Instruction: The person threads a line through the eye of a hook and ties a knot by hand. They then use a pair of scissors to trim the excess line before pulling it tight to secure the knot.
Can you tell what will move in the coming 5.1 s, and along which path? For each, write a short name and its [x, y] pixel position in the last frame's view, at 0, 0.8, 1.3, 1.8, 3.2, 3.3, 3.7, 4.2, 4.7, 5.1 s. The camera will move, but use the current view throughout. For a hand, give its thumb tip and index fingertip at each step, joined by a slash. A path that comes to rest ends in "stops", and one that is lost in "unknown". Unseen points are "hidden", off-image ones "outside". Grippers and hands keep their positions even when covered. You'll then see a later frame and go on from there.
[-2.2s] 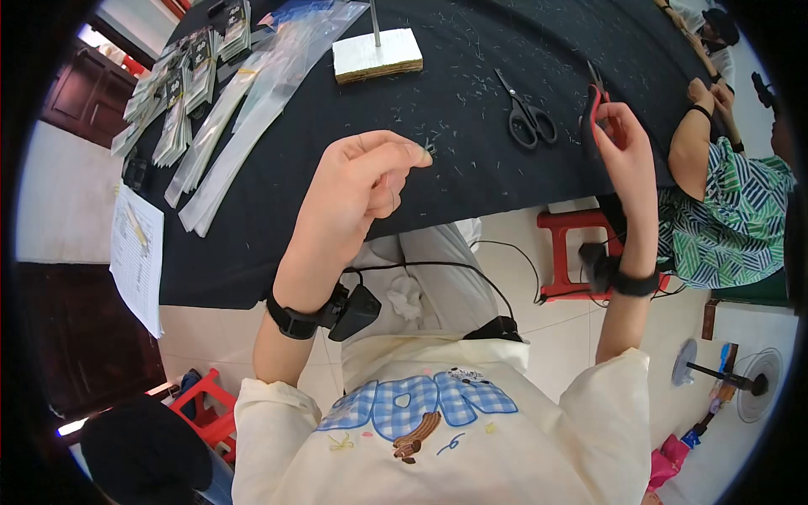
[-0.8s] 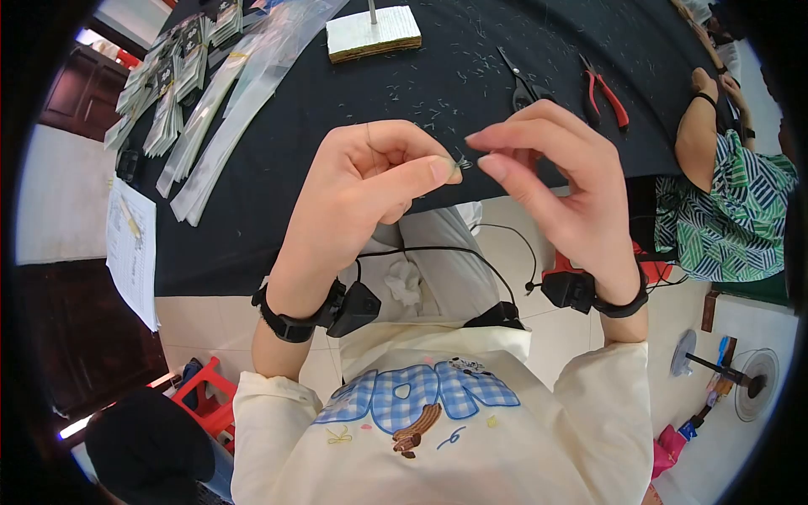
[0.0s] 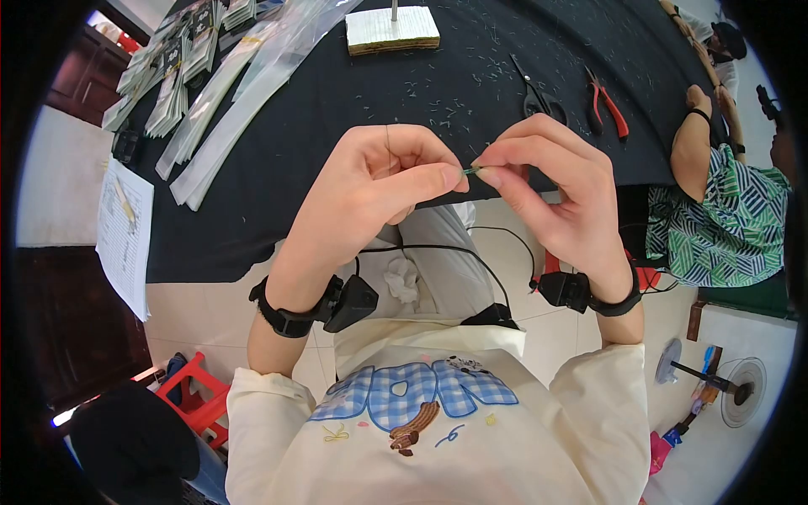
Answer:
black scissors: [534, 93] [534, 93] [534, 93] [534, 93] [534, 90] [531, 87] [560, 109] [552, 111] [560, 135] [560, 135]
fishing hook with green line: [470, 170] [479, 172] [480, 169] [481, 167] [444, 123] stops
left hand: [456, 173]/[454, 184] [468, 174]/[469, 178] [466, 174]/[465, 180] [464, 173]/[466, 176] [439, 131]/[440, 137] stops
right hand: [493, 174]/[491, 163] [500, 175]/[502, 164] [502, 173]/[502, 164] [501, 170]/[502, 159] [544, 111]/[562, 106] [543, 114]/[560, 105] [568, 134]/[585, 103] [575, 119]/[576, 94] [512, 94]/[514, 90] [508, 89]/[513, 91]

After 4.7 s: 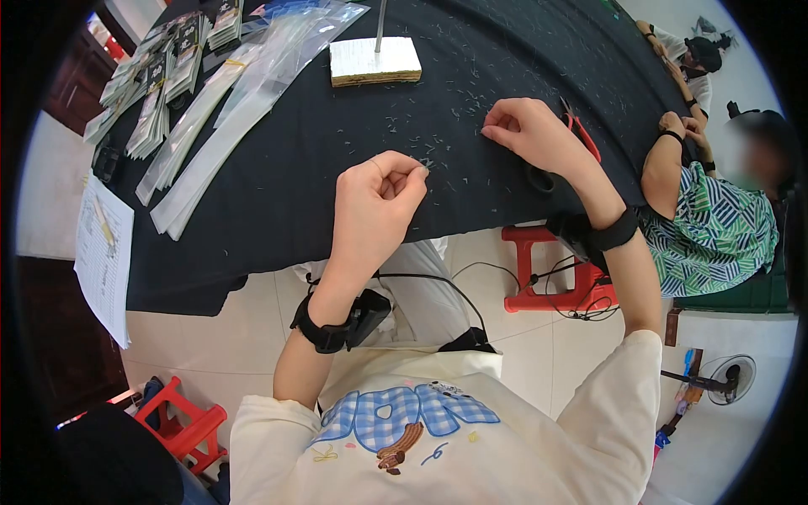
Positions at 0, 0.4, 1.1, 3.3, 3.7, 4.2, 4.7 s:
black scissors: [535, 169] [535, 169] [535, 169] [534, 143] [522, 139] [527, 142] [526, 162]
right hand: [489, 130]/[491, 124] [486, 124]/[490, 126] [525, 112]/[525, 106] [563, 169]/[558, 159] [548, 170]/[539, 156] [551, 107]/[541, 115] [539, 133]/[535, 142]

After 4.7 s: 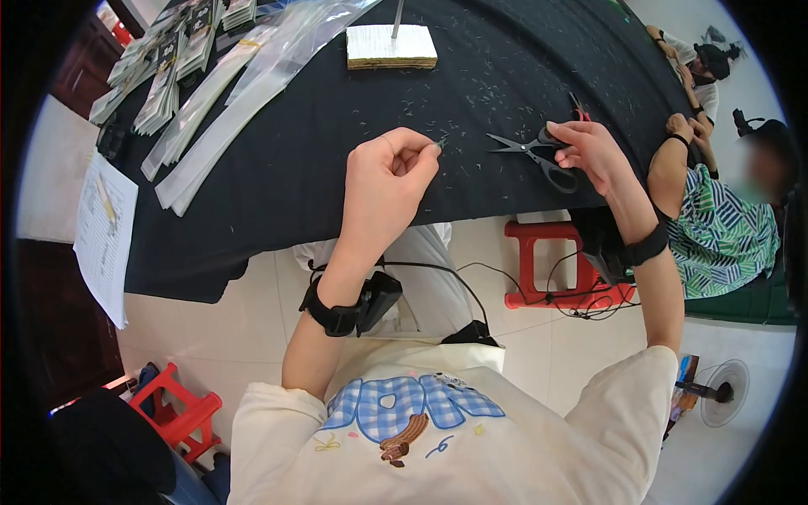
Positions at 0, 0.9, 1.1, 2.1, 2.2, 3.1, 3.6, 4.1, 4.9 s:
black scissors: [537, 153] [548, 155] [566, 123] [509, 161] [509, 162] [512, 154] [490, 178] stops
right hand: [551, 124]/[547, 134] [567, 135]/[565, 146] [595, 108]/[593, 117] [525, 187]/[539, 159] [522, 190]/[538, 160] [523, 188]/[533, 151] [502, 219]/[519, 179] [500, 216]/[514, 188] [503, 218]/[517, 193]

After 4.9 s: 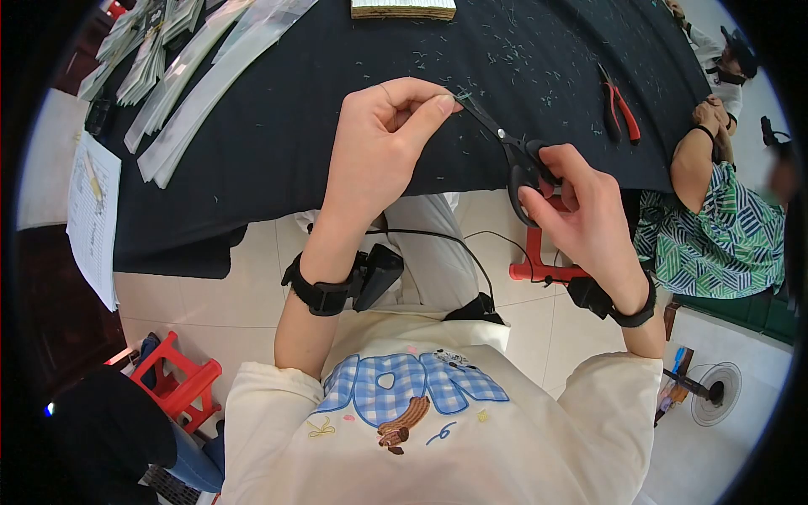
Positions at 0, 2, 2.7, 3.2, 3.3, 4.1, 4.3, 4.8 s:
right hand: [526, 194]/[544, 166] [525, 191]/[543, 169] [520, 192]/[544, 176] [519, 192]/[542, 178] [518, 192]/[542, 178] [512, 191]/[539, 180] stops

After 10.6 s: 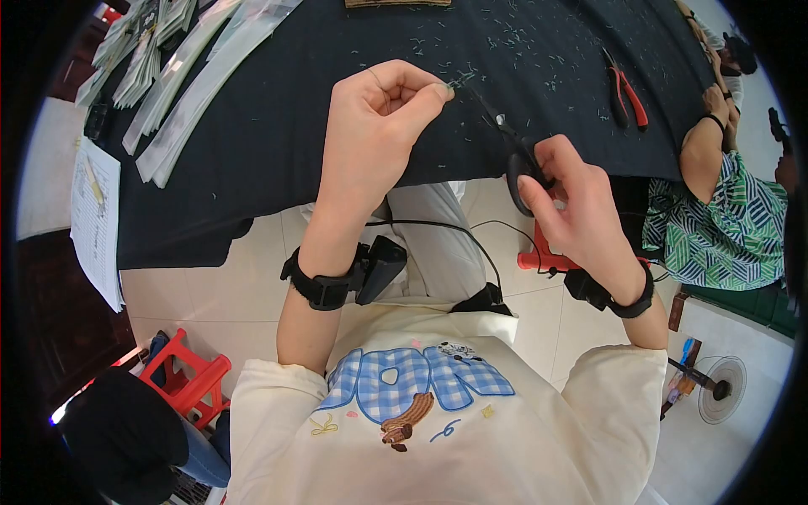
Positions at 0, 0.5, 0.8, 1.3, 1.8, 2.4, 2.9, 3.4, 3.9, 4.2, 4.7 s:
black scissors: [513, 139] [550, 83] [545, 78] [558, 91] stops
fishing hook with green line: [454, 83] [458, 79] [475, 91] [526, 127] [541, 167] [539, 200] [541, 218] [537, 225] [532, 226] [539, 197] [543, 196]
left hand: [444, 91]/[448, 93] [449, 87]/[453, 87] [460, 108]/[463, 107] [491, 150]/[510, 143] [513, 188]/[521, 188] [529, 209]/[530, 205] [525, 224]/[526, 229] [528, 235]/[517, 234] [517, 237]/[510, 236] [507, 222]/[510, 223] [508, 222]/[518, 223]
right hand: [518, 182]/[542, 168] [564, 112]/[583, 98] [561, 104]/[575, 84] [572, 91]/[578, 81] [542, 174]/[549, 162] [549, 196]/[560, 189] [561, 221]/[564, 208] [566, 226]/[562, 220] [575, 222]/[570, 213] [570, 215]/[563, 198] [560, 225]/[548, 211]

